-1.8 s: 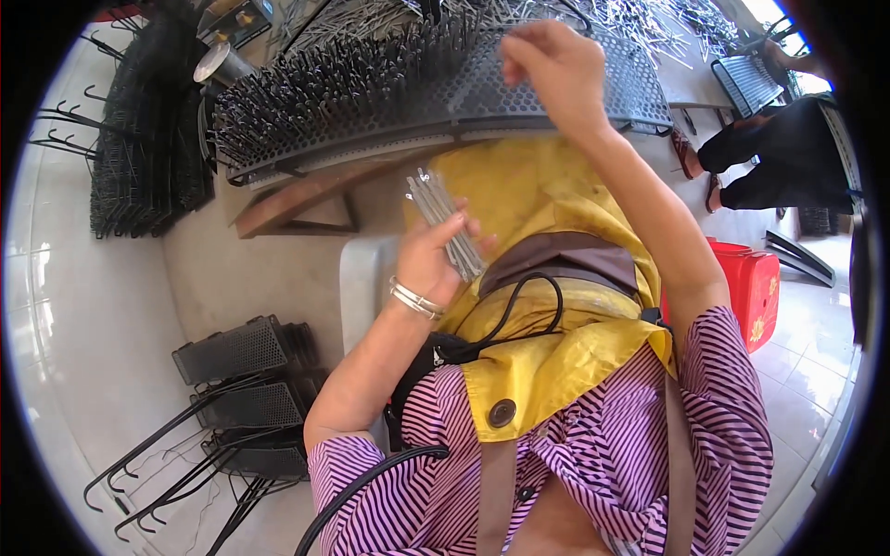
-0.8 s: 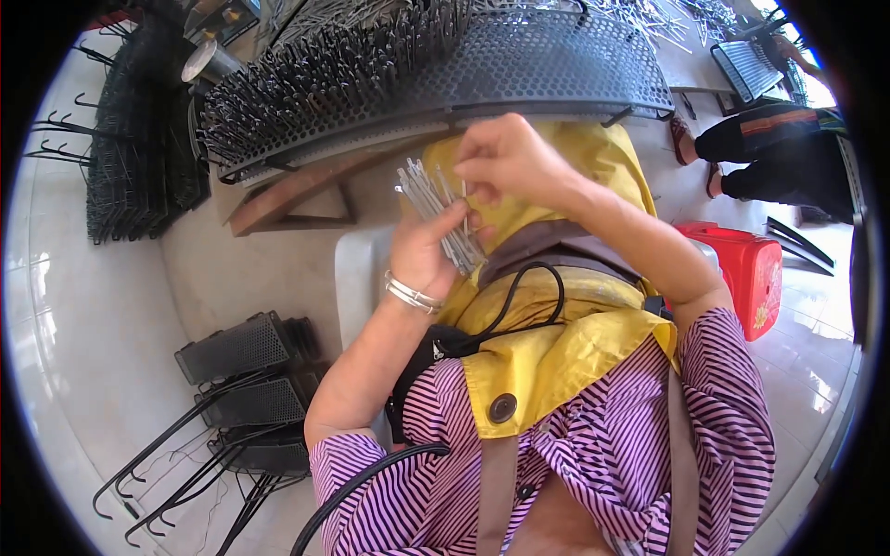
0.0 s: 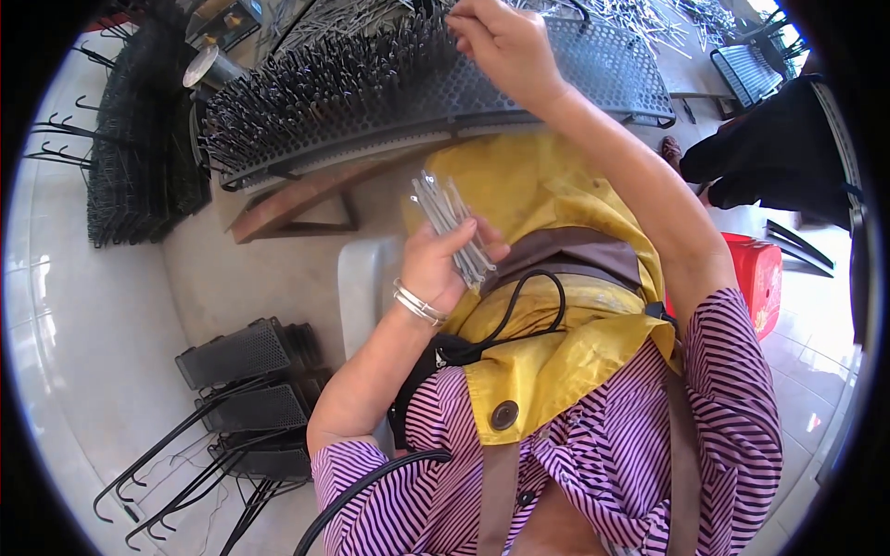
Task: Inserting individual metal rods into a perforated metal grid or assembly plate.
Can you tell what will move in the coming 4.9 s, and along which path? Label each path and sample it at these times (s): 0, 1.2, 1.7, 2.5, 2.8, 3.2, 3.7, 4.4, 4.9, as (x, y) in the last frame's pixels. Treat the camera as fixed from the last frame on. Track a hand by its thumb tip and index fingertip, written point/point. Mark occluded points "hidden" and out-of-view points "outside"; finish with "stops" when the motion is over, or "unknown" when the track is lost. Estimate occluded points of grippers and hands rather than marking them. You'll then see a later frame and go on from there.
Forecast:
bundle of silver metal rods: (452, 229) (441, 222) (438, 216) (437, 219) (433, 219) (425, 217) (434, 218) stops
silver metal rod: (445, 42) (416, 49) hidden hidden hidden hidden hidden hidden hidden
silver metal rod: hidden hidden (464, 193) (410, 66) hidden hidden hidden hidden hidden
silver metal rod: hidden hidden hidden hidden hidden (464, 95) (406, 59) hidden hidden
silver metal rod: hidden hidden hidden hidden hidden hidden hidden (461, 192) (410, 61)
left hand: (469, 222)/(470, 216) (467, 216)/(465, 212) (462, 213)/(462, 207) (455, 210)/(458, 201) (453, 210)/(455, 200) (440, 206)/(444, 197) (452, 211)/(452, 195) stops
right hand: (463, 16)/(465, 19) (425, 55)/(430, 50) (465, 180)/(464, 166) (419, 66)/(413, 53) (428, 116)/(428, 95) (471, 77)/(474, 72) (417, 34)/(421, 28) (455, 149)/(455, 143) (426, 35)/(429, 31)

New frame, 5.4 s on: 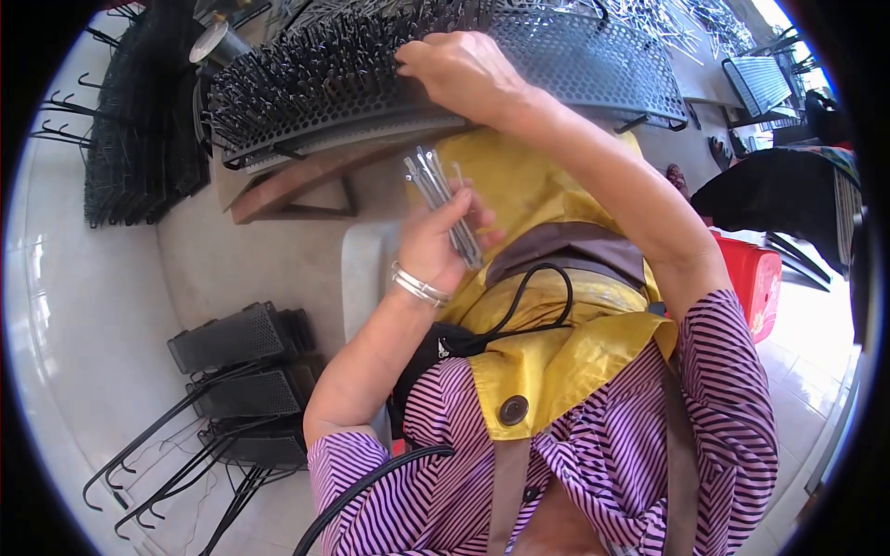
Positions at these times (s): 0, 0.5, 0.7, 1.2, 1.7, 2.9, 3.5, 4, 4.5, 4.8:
bundle of silver metal rods: (445, 207) (442, 204) (444, 207) (449, 206) (467, 215) (479, 231) (459, 214) (452, 216) (453, 216) (458, 219)
silver metal rod: hidden (475, 177) (470, 62) (404, 73) hidden hidden hidden hidden hidden hidden
silver metal rod: hidden hidden hidden hidden hidden hidden (494, 203) (494, 22) (442, 21) (440, 38)
left hand: (465, 195)/(466, 186) (455, 187)/(468, 187) (454, 191)/(467, 186) (459, 189)/(473, 186) (479, 196)/(497, 196) (488, 207)/(503, 218) (473, 197)/(486, 205) (460, 195)/(478, 204) (461, 196)/(478, 205) (468, 198)/(484, 208)
right hand: (411, 70)/(407, 55) (472, 136)/(470, 125) (484, 42)/(487, 33) (425, 66)/(416, 61) (483, 157)/(484, 156) (463, 90)/(463, 72) (505, 162)/(503, 158) (519, 3)/(524, 3) (451, 9)/(453, 4) (452, 45)/(446, 28)

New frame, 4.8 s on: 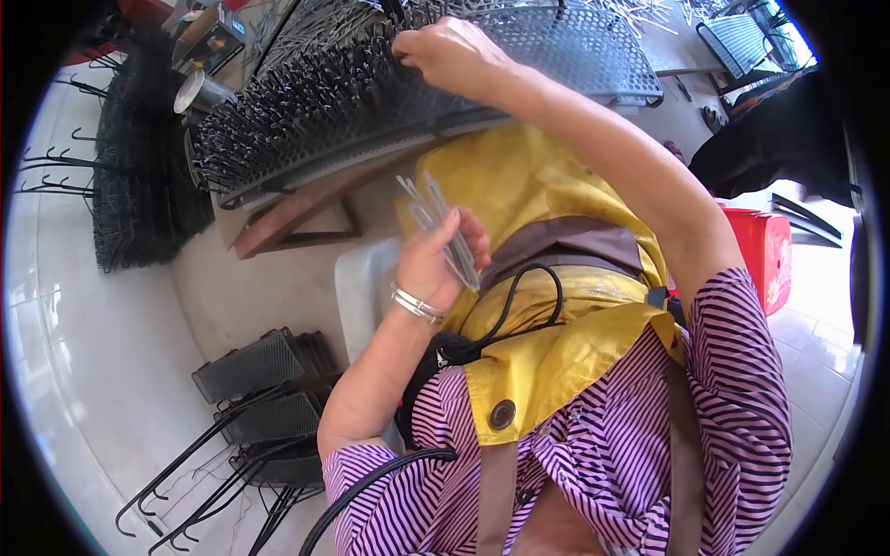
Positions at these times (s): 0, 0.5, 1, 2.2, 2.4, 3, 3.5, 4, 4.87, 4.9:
silver metal rod: hidden (461, 194) (468, 105) hidden hidden hidden hidden hidden hidden hidden
silver metal rod: hidden hidden hidden hidden hidden (457, 70) (403, 64) (382, 38) hidden hidden
left hand: (449, 210)/(467, 217) (464, 211)/(479, 215) (447, 212)/(460, 212) (453, 212)/(463, 205) (453, 213)/(462, 209) (437, 208)/(446, 206) (444, 209)/(453, 208) stops
right hand: (409, 63)/(400, 48) (459, 183)/(463, 179) (482, 66)/(482, 62) (414, 72)/(411, 40) (444, 160)/(445, 132) (469, 39)/(473, 40) (409, 36)/(419, 32) (389, 22)/(405, 18) (405, 91)/(411, 67) (409, 98)/(412, 70)

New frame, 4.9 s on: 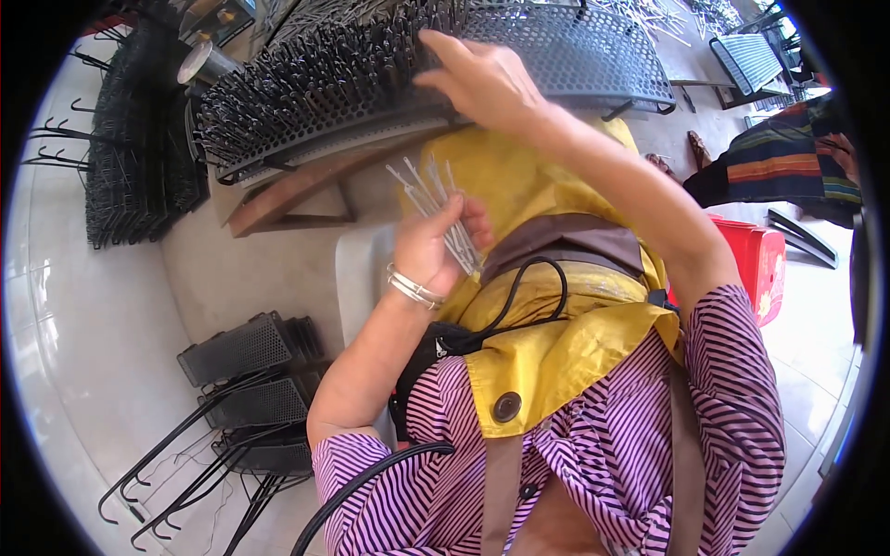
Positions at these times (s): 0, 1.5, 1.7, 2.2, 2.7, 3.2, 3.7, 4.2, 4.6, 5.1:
bundle of silver metal rods: (442, 215) (439, 214) (439, 212) (439, 210) (446, 208) (445, 214) (461, 224) (442, 201) (434, 215) (439, 211)
silver metal rod: hidden hidden hidden hidden (459, 184) (486, 71) (418, 60) hidden hidden hidden
silver metal rod: hidden hidden hidden hidden hidden hidden hidden (455, 178) (469, 90) (417, 68)
left hand: (453, 197)/(462, 198) (451, 196)/(467, 196) (453, 195)/(468, 198) (451, 193)/(464, 193) (467, 195)/(483, 194) (458, 202)/(467, 197) (478, 213)/(488, 200) (459, 195)/(480, 191) (440, 195)/(458, 193) (449, 198)/(469, 194)
right hand: (425, 82)/(431, 54) (417, 29)/(427, 31) (422, 39)/(423, 37) (401, 61)/(419, 25) (458, 158)/(464, 157) (503, 45)/(504, 47) (426, 50)/(433, 44) (455, 146)/(460, 147) (493, 58)/(488, 60) (426, 42)/(422, 42)

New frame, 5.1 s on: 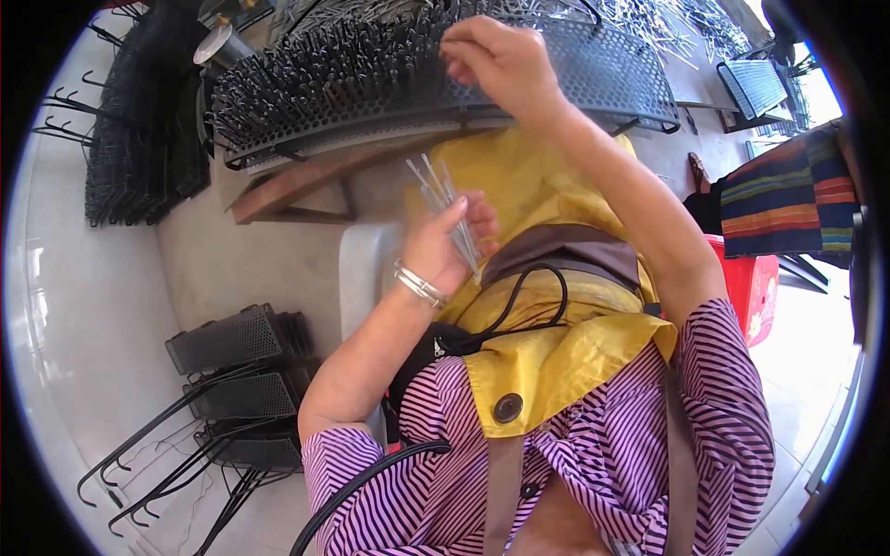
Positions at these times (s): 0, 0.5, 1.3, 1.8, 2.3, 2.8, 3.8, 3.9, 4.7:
bundle of silver metal rods: (448, 213) (449, 213) (451, 214) (453, 216) (456, 216) (459, 216) (453, 214) (454, 213) (469, 222)
silver metal rod: (442, 69) (422, 49) (418, 36) (391, 64) (408, 65) (432, 56) hidden hidden hidden
right hand: (454, 45)/(449, 45) (437, 55)/(436, 49) (422, 48)/(441, 42) (426, 73)/(417, 64) (429, 74)/(433, 64) (440, 62)/(450, 59) (494, 41)/(488, 39) (477, 45)/(471, 43) (475, 133)/(474, 137)

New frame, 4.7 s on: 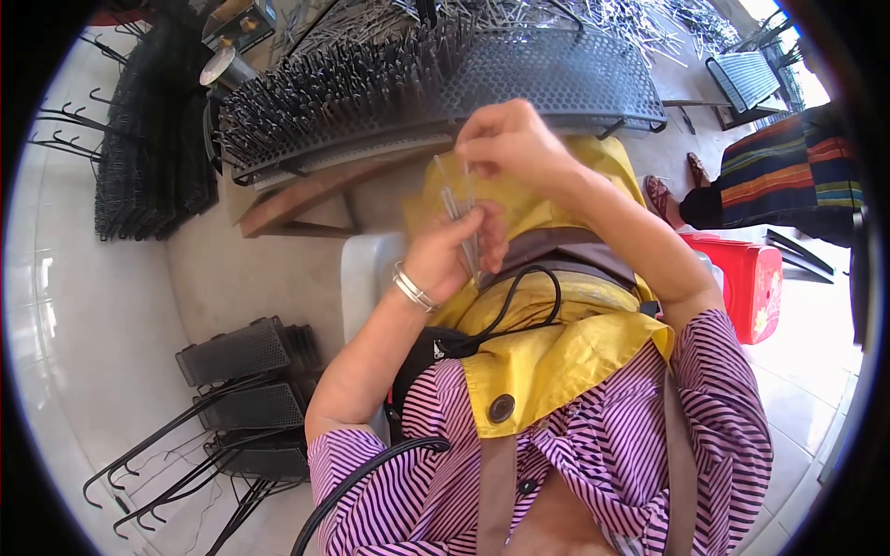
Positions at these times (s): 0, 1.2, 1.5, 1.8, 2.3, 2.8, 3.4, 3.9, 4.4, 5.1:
bundle of silver metal rods: (462, 229) (475, 244) (471, 247) (474, 249) (470, 250) (479, 235) (504, 180) (495, 174) (495, 197) (478, 191)
silver metal rod: hidden (469, 204) (492, 111) (484, 59) (502, 41) (511, 28) (469, 45) hidden hidden hidden
silver metal rod: hidden hidden hidden hidden hidden hidden hidden hidden (512, 167) (560, 98)
left hand: (477, 210)/(498, 209) (492, 222)/(509, 226) (484, 227)/(497, 221) (489, 238)/(499, 224) (488, 234)/(500, 224) (493, 218)/(500, 210) (511, 186)/(518, 178) (502, 187)/(514, 189) (505, 186)/(520, 194) (486, 186)/(506, 184)
right hand: (462, 144)/(463, 148) (453, 167)/(454, 168) (500, 89)/(496, 94) (507, 31)/(502, 32) (527, 15)/(523, 18) (533, 8)/(528, 10) (492, 49)/(478, 45) (485, 65)/(475, 34) (510, 147)/(506, 140) (584, 88)/(579, 87)

